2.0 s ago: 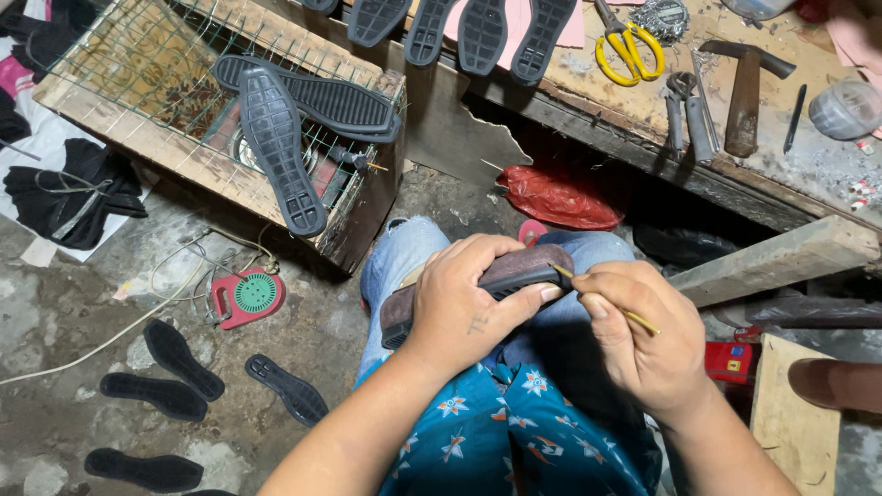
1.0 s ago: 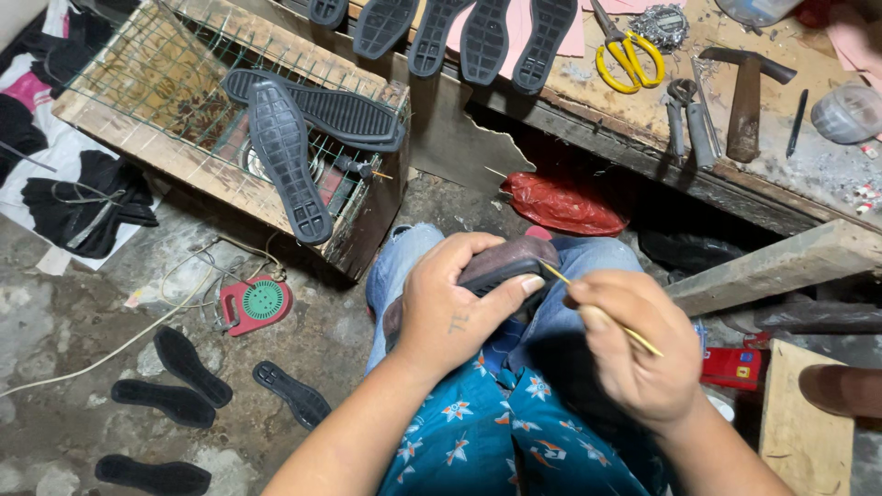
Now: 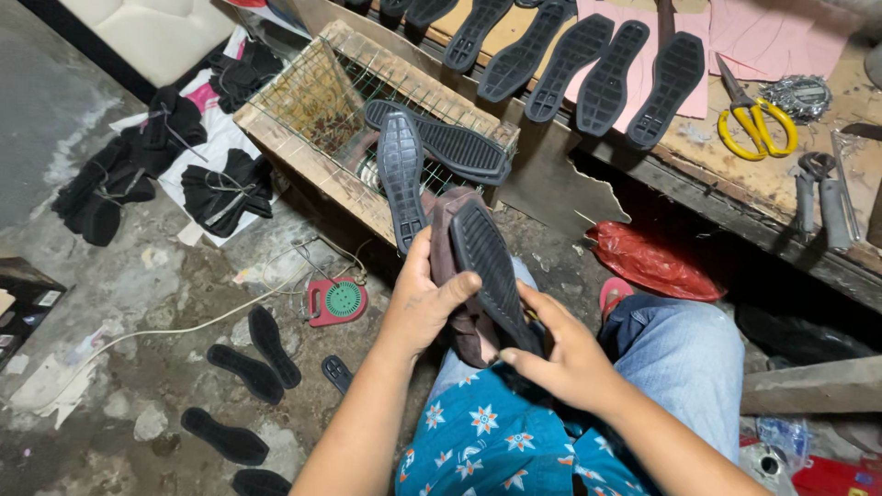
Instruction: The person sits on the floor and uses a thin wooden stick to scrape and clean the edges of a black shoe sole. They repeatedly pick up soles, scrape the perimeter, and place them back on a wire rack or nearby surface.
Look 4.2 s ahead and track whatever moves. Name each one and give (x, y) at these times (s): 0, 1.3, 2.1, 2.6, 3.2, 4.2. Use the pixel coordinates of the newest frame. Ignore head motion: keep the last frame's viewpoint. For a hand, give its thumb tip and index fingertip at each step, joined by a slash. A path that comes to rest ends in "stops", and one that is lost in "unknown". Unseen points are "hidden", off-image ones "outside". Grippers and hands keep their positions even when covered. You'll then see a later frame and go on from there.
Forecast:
thin yellow stick: (532, 316) (616, 388) hidden hidden outside outside
black ribbed shoe sole: (492, 276) (567, 377) (593, 359) stops
brown shoe on wooden last: (455, 280) (464, 230) (554, 251) outside outside hidden
left hand: (475, 275)/(458, 222) (429, 194)/(428, 173) (515, 210)/(533, 184) (556, 332)/(548, 285) (549, 314)/(550, 277) (550, 311)/(551, 277)
right hand: (509, 359)/(516, 284) (611, 421)/(595, 363) (665, 311)/(575, 298) outside outside outside

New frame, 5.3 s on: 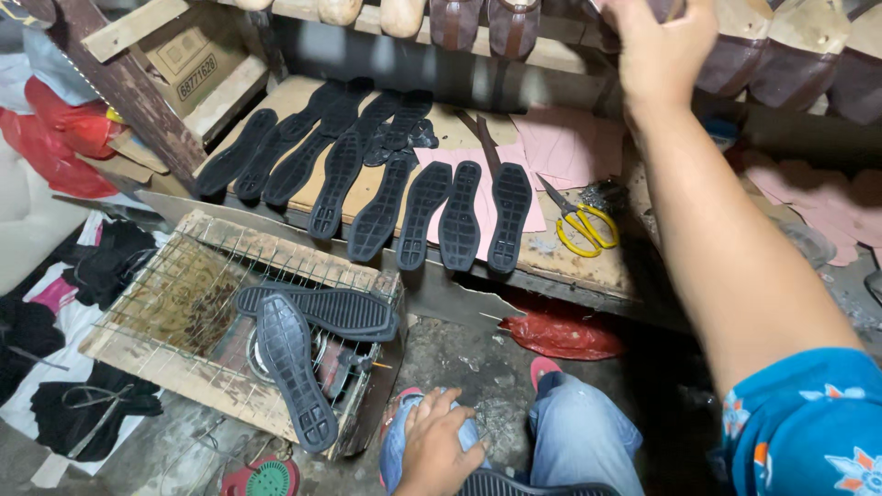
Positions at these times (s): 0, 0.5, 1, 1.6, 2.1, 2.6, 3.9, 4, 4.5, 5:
black ribbed shoe sole: (531, 488) (531, 488) outside (460, 464) outside outside (389, 434) (391, 435) (381, 446) (389, 446)
brown shoe on wooden last: (637, 11) (453, 350) (361, 474) (396, 452) (386, 442) (386, 448) (375, 416) (376, 414) (399, 404) (407, 401)
left hand: (482, 446)/(471, 412) (390, 393)/(405, 355) (317, 469)/(308, 424) (336, 453)/(359, 402) (336, 462)/(371, 409) (402, 470)/(382, 413) (395, 414)/(371, 380) (404, 423)/(376, 384) (387, 426)/(377, 386) (393, 432)/(380, 387)
right hand: outside (572, 387)/(528, 374) outside/(524, 473) (497, 468)/(487, 466) (463, 489)/(456, 490) (463, 483)/(456, 486) outside/(444, 456) outside/(442, 456) outside/(446, 475) outside/(447, 492)

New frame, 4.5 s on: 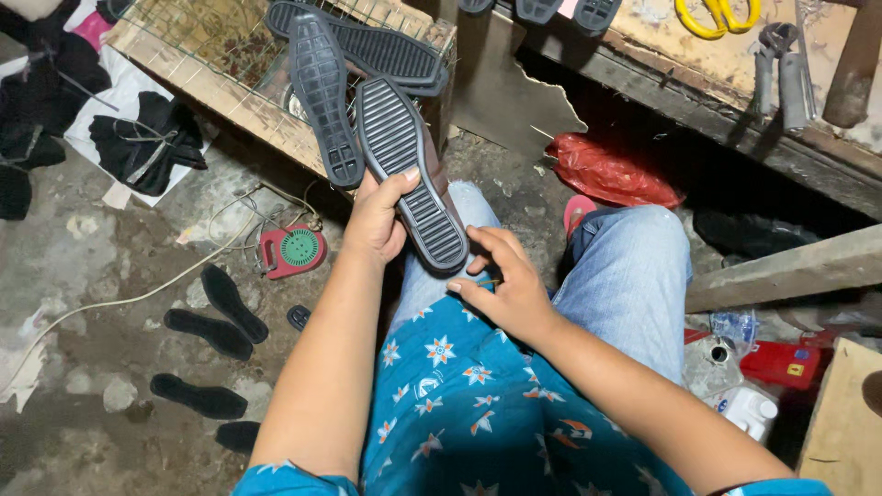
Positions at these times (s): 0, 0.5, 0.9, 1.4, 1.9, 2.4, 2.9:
black ribbed shoe sole: (409, 175) (419, 175) (418, 175) (439, 169) (430, 172) (416, 175) (427, 168)
brown shoe on wooden last: (431, 172) (440, 172) (442, 171) (416, 178) (408, 183) (442, 179) (409, 175)
left hand: (417, 168)/(412, 133) (422, 176)/(415, 137) (424, 183)/(418, 137) (431, 191)/(431, 134) (446, 212)/(421, 137) (448, 228)/(435, 169) (453, 194)/(439, 154)
right hand: (454, 287)/(468, 232) (458, 285)/(465, 243) (466, 274)/(470, 244) (486, 258)/(481, 225) (472, 273)/(471, 229) (456, 279)/(457, 228) (473, 270)/(472, 232)

